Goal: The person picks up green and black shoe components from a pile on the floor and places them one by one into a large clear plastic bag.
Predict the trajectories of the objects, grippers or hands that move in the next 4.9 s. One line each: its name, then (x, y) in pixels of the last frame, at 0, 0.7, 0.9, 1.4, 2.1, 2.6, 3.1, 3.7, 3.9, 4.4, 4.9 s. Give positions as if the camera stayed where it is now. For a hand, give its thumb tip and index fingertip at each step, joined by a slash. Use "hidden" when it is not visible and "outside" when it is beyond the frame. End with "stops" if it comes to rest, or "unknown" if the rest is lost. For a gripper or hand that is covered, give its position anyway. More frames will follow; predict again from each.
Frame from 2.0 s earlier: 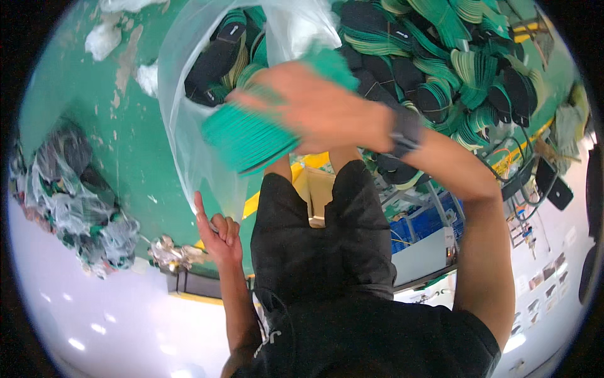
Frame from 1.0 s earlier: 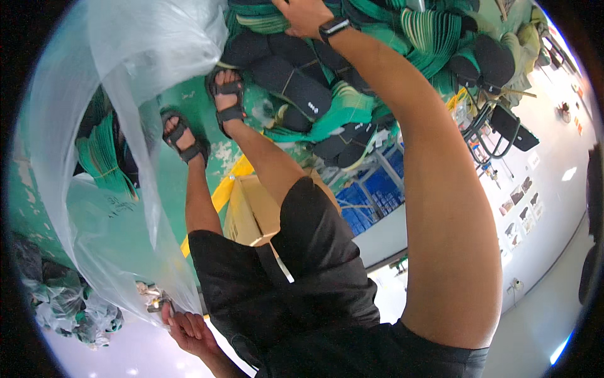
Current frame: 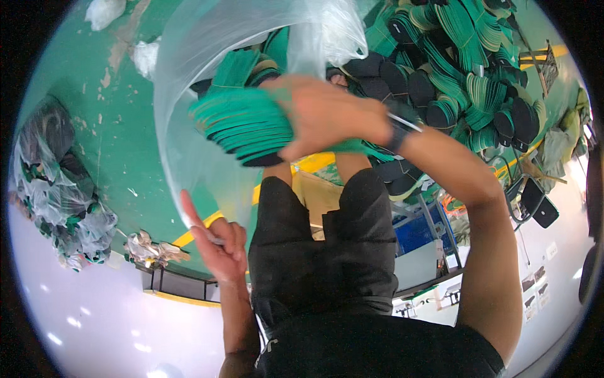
large clear plastic bag: (226, 94) (245, 76) (238, 82) (230, 83) (239, 63) (238, 67) (253, 51) (253, 47) (241, 56) (235, 74) (255, 54)
green and black insole bundle: (255, 123) (218, 24) (218, 24) (218, 24) (218, 24) hidden hidden hidden hidden hidden hidden
green and black insole bundle: (375, 89) (375, 89) (375, 89) (360, 114) (230, 77) (211, 74) (211, 74) (211, 74) (211, 74) hidden hidden
green and black insole bundle: hidden hidden hidden hidden hidden hidden hidden (446, 52) (459, 45) (202, 68) (249, 41)
left hand: (188, 230)/(187, 196) (195, 225)/(207, 211) (203, 222)/(214, 209) (212, 224)/(218, 220) (192, 232)/(183, 205) (186, 229)/(196, 227) (227, 200)/(231, 194) (213, 217)/(214, 201) (211, 226)/(197, 206) (202, 232)/(194, 206) (173, 208)/(176, 185)
right hand: (288, 139)/(272, 82) (346, 125)/(353, 113) (389, 108)/(402, 107) (358, 116)/(378, 101) (231, 134)/(214, 114) (367, 103)/(379, 96) (431, 126)/(442, 124) (453, 36)/(474, 23) (450, 50)/(476, 29) (229, 80)/(207, 53) (376, 33)/(380, 22)

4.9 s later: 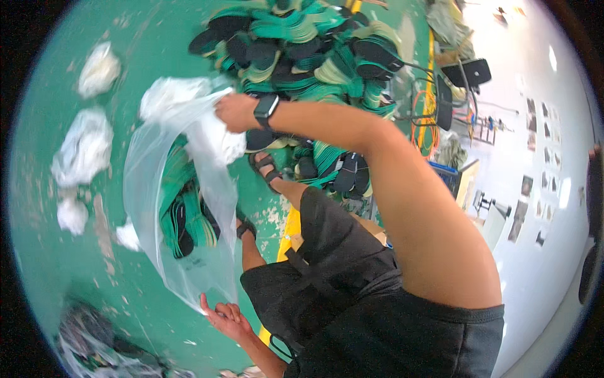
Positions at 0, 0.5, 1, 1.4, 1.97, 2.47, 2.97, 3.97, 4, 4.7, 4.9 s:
large clear plastic bag: (184, 198) (178, 185) (190, 183) (185, 190) (182, 233) (194, 200) (187, 193) (190, 223) (188, 224) (193, 195) (187, 195)
green and black insole bundle: (377, 49) (377, 49) (368, 59) (372, 64) (201, 242) (235, 199) hidden hidden hidden hidden hidden
green and black insole bundle: hidden (370, 71) (370, 71) (370, 71) (370, 71) (370, 71) (362, 68) (224, 200) (210, 211) (181, 238) (181, 238)
left hand: (205, 309)/(198, 297) (224, 280)/(222, 276) (210, 270)/(217, 269) (215, 300)/(217, 293) (223, 315)/(210, 303) (219, 299)/(220, 291) (221, 286)/(222, 284) (220, 312)/(209, 301) (221, 312)/(210, 301) (227, 290)/(230, 291) (229, 289)/(229, 290)
right hand: (227, 130)/(224, 121) (363, 82)/(387, 64) (375, 68)/(392, 43) (369, 75)/(381, 57) (198, 229)/(191, 228) (306, 151)/(307, 129) (367, 77)/(380, 49) (234, 202)/(226, 200) (221, 214)/(215, 213) (325, 135)/(325, 129) (361, 110)/(375, 97)

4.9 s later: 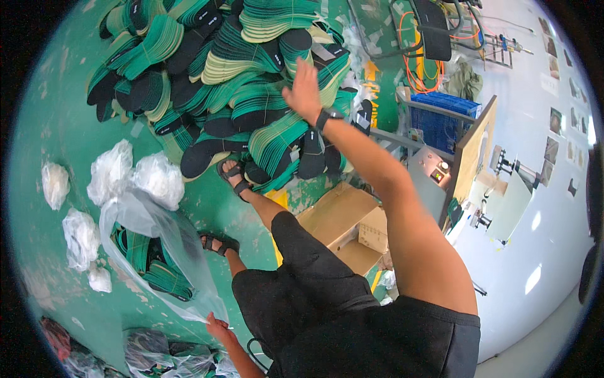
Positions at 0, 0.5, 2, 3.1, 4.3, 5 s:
large clear plastic bag: (156, 250) (159, 249) (154, 273) (158, 245) (162, 271) (159, 252)
green and black insole bundle: (277, 17) (260, 21) (172, 292) (192, 271) stops
green and black insole bundle: (234, 57) (234, 57) hidden (218, 67) (165, 265) (160, 267)
left hand: (210, 314)/(212, 313) (206, 306)/(208, 309) (206, 338)/(201, 326) (211, 306)/(211, 304) (207, 338)/(201, 328) (211, 315)/(211, 309)
right hand: (284, 88)/(297, 61) (278, 33)/outside (175, 291)/(172, 275) (227, 74)/(232, 31) (157, 278)/(150, 248) (307, 41)/(317, 47)

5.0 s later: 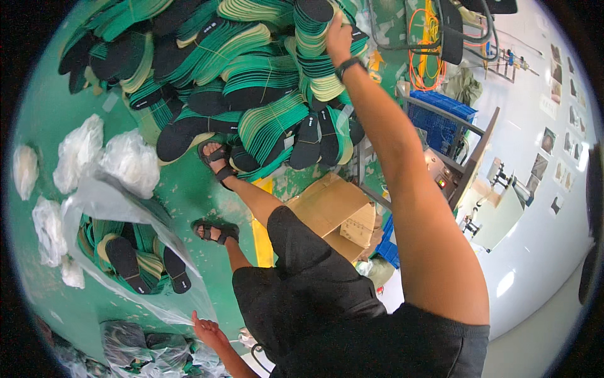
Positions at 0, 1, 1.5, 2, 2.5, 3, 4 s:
large clear plastic bag: (132, 246) (130, 264) (133, 272) (134, 258) (154, 355) (163, 348) (155, 304)
green and black insole bundle: (316, 24) (135, 250) (130, 244) (130, 244) hidden hidden hidden
left hand: (193, 319)/(192, 311) (184, 346)/(179, 330) (193, 347)/(190, 330) (200, 349)/(196, 334) (182, 375)/(183, 370) (153, 370)/(145, 360) (162, 364)/(153, 350)
right hand: (332, 17)/(338, 25) (156, 271)/(146, 237) (106, 172)/(100, 148) (122, 157)/(125, 138) (128, 367)/(142, 361) (131, 333)/(143, 325) (182, 279)/(175, 266)

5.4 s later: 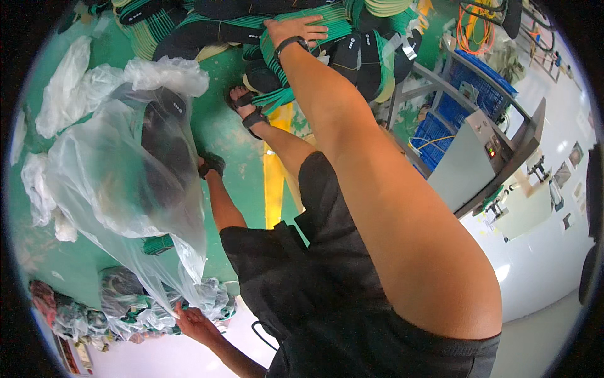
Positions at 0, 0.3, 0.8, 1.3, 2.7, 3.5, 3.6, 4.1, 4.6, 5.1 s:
large clear plastic bag: (132, 180) (133, 191) (139, 224) (134, 245) (137, 238) (157, 192) (159, 182) (147, 212) (132, 275) (135, 252)
green and black insole bundle: (307, 33) (313, 41) (299, 91) (140, 260) (144, 233) stops
green and black insole bundle: hidden hidden hidden hidden outside outside outside (132, 129) (141, 287) (98, 222)
left hand: (180, 312)/(179, 305) (169, 332)/(171, 326) (165, 336)/(158, 322) (162, 336)/(151, 321) (164, 324)/(157, 309) (181, 329)/(179, 325) (177, 322)/(181, 323) (165, 334)/(154, 322) (180, 329)/(162, 312) (182, 327)/(167, 313)
right hand: (264, 22)/(323, 20) (288, 45)/(338, 53) (297, 118)/(299, 99) (158, 300)/(147, 256) (192, 170)/(168, 192) (266, 16)/outside (286, 9)/outside (205, 126)/(202, 28) (113, 279)/(122, 257) (95, 192)/(104, 159)

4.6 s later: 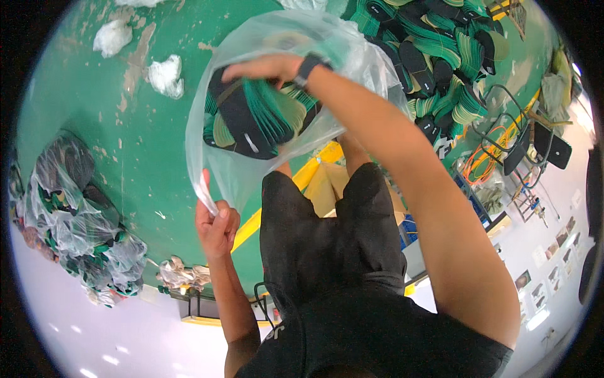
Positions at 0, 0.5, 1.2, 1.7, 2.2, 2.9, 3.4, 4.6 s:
large clear plastic bag: (274, 94) (296, 90) (295, 89) (292, 92) (348, 107) (260, 80) (254, 85) (243, 71)
green and black insole bundle: (257, 113) (265, 41) (274, 41) (274, 41) hidden hidden hidden hidden
green and black insole bundle: (386, 117) (386, 117) (386, 117) (386, 117) (386, 117) (386, 117) (384, 114) (348, 139)
left hand: (225, 203)/(205, 172) (219, 207)/(208, 179) (233, 211)/(226, 188) (232, 207)/(236, 194) (189, 187)/(195, 166) (218, 209)/(214, 201) (227, 207)/(224, 200) (192, 202)/(191, 193)
right hand: (229, 75)/(234, 83) (312, 33)/(326, 34) (325, 117)/(330, 107) (322, 119)/(323, 117) (391, 104)/(380, 111) (395, 104)/(394, 131) (389, 100)/(398, 129) (344, 137)/(354, 126)

